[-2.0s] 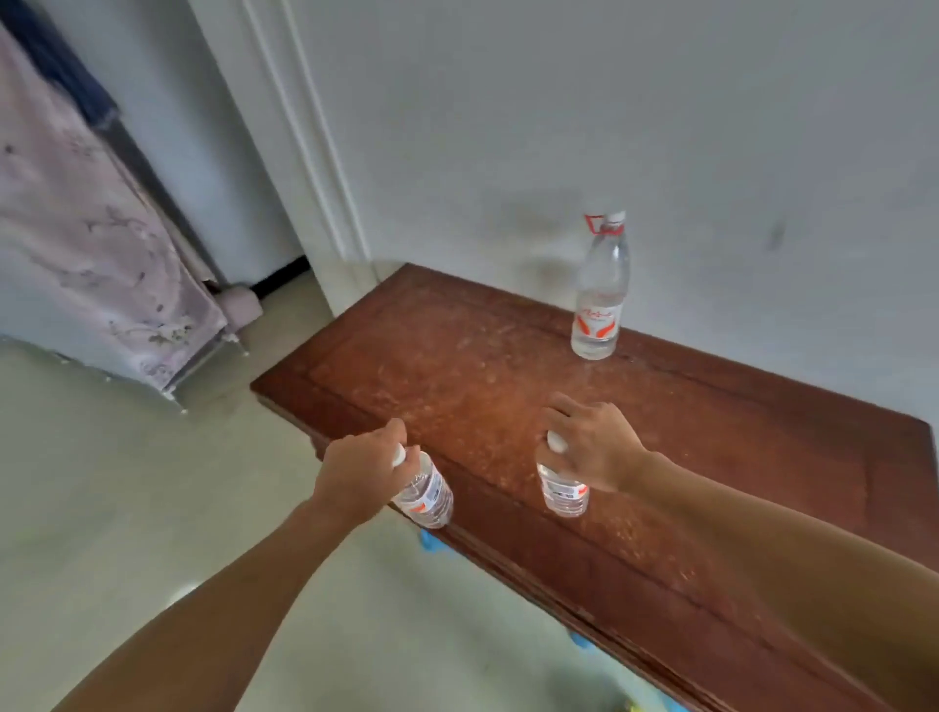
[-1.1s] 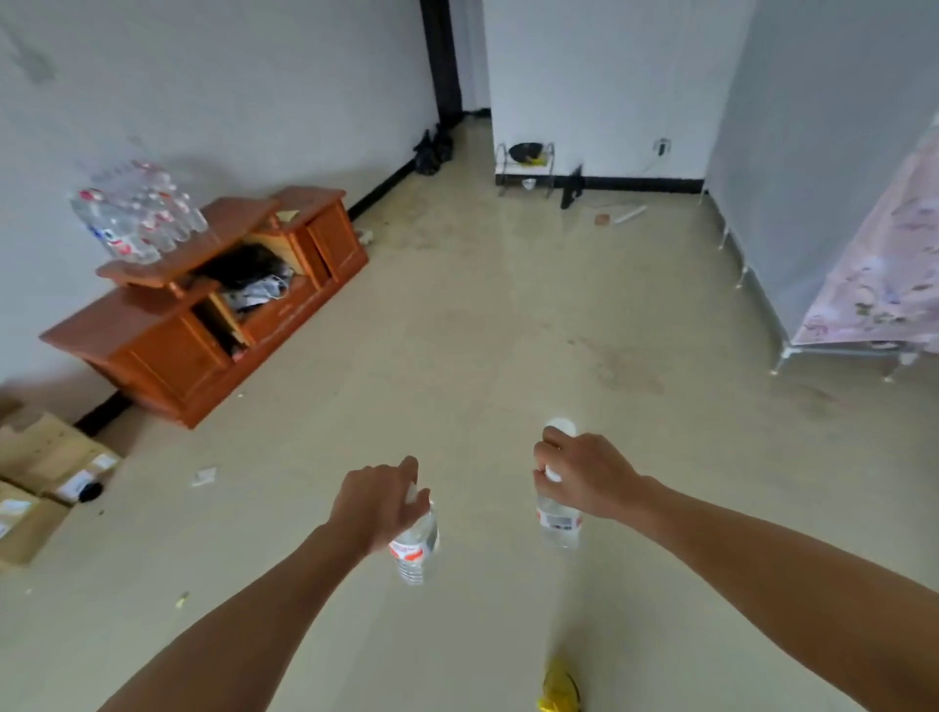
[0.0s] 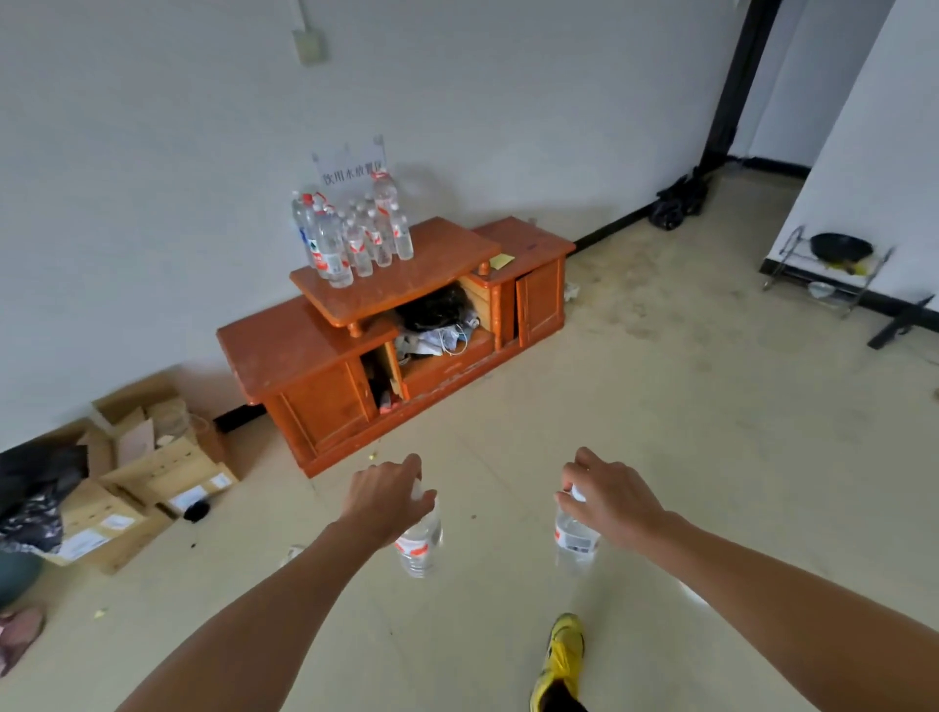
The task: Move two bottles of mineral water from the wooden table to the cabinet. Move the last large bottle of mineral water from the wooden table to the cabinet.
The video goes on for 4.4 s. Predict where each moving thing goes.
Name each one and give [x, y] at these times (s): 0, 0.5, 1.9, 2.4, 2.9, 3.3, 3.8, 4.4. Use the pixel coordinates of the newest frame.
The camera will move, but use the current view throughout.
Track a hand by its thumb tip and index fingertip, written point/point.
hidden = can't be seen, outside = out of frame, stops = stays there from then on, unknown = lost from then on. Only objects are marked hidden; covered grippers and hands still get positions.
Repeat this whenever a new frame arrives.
small water bottle: [418, 539] [417, 335] [401, 211] [398, 218] [399, 220] [399, 220] hidden hidden
small water bottle: [577, 534] [507, 348] [424, 217] [408, 218] [411, 218] [411, 218] hidden hidden
left hand: [440, 487]/[417, 476] [419, 316]/[404, 315] [402, 210]/[395, 210] [398, 215]/[391, 215] [405, 188]/[400, 190] [450, 192]/[450, 193] [569, 221]/[575, 221] [818, 389]/[836, 392]
right hand: [565, 500]/[580, 494] [499, 324]/[506, 314] [418, 196]/[419, 195] [405, 196]/[399, 193] [430, 182]/[428, 181] [486, 197]/[488, 198] [605, 255]/[615, 253] [837, 487]/[880, 497]

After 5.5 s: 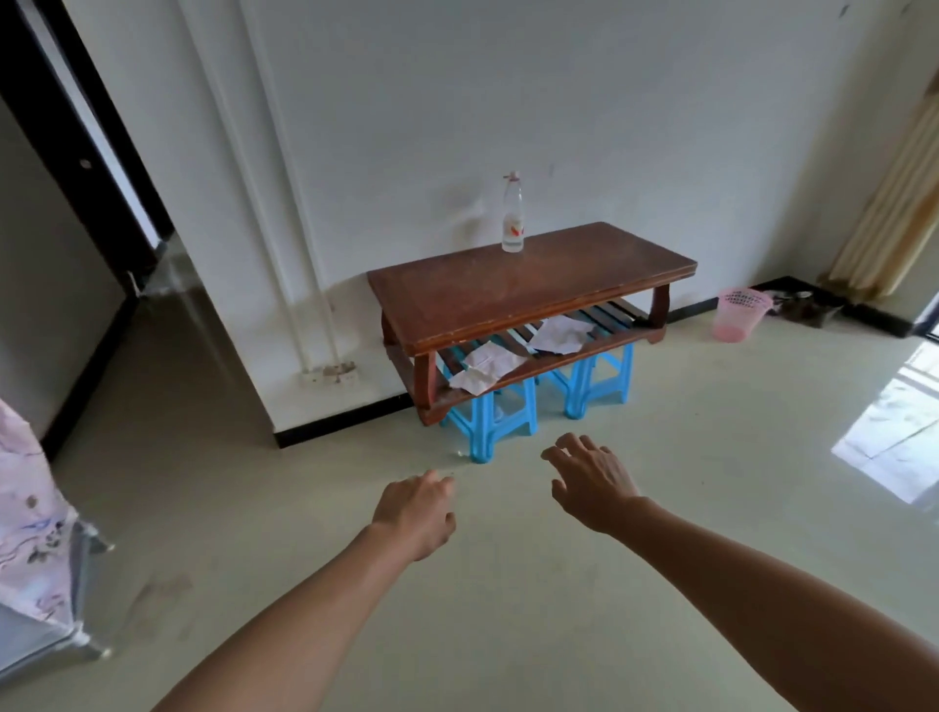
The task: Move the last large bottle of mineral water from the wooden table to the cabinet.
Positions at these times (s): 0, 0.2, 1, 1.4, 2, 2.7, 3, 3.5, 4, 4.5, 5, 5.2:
large water bottle with red handle: [514, 214] [514, 214] [514, 214] [514, 214] [516, 213] [485, 243] [474, 269] [487, 281] [444, 290] [398, 388] [350, 644] outside
left hand: [454, 506]/[445, 494] [464, 419]/[457, 412] [522, 252]/[518, 250] [523, 226]/[517, 226] [523, 175]/[518, 170] [487, 187]/[480, 200] [458, 235]/[463, 242] [473, 254]/[478, 260] [442, 261]/[453, 265] [423, 357]/[441, 352] [430, 621]/[446, 585] outside
right hand: [552, 479]/[544, 451] [546, 404]/[540, 385] [572, 255]/[572, 246] [571, 232]/[570, 227] [551, 227]/[549, 223] [504, 224]/[501, 229] [492, 231]/[495, 236] [496, 235]/[501, 243] [459, 244]/[449, 247] [398, 317]/[391, 330] [306, 533]/[284, 561] [291, 683]/outside

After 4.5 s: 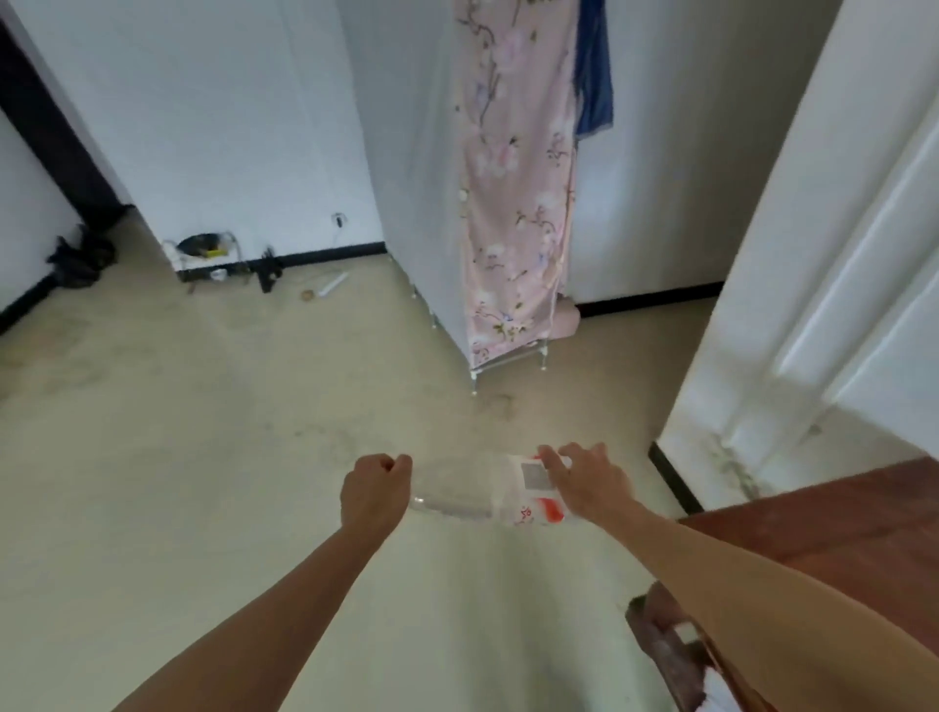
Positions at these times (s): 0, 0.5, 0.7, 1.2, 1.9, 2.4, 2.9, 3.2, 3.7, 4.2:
large water bottle with red handle: [491, 490] [228, 442] [124, 443] outside outside outside outside outside outside outside
left hand: [399, 466]/[397, 490] [100, 446]/[116, 461] outside/[2, 470] outside outside outside outside outside outside outside
right hand: [544, 449]/[557, 455] [250, 385]/[268, 388] [150, 383]/[150, 377] outside outside outside outside outside outside outside

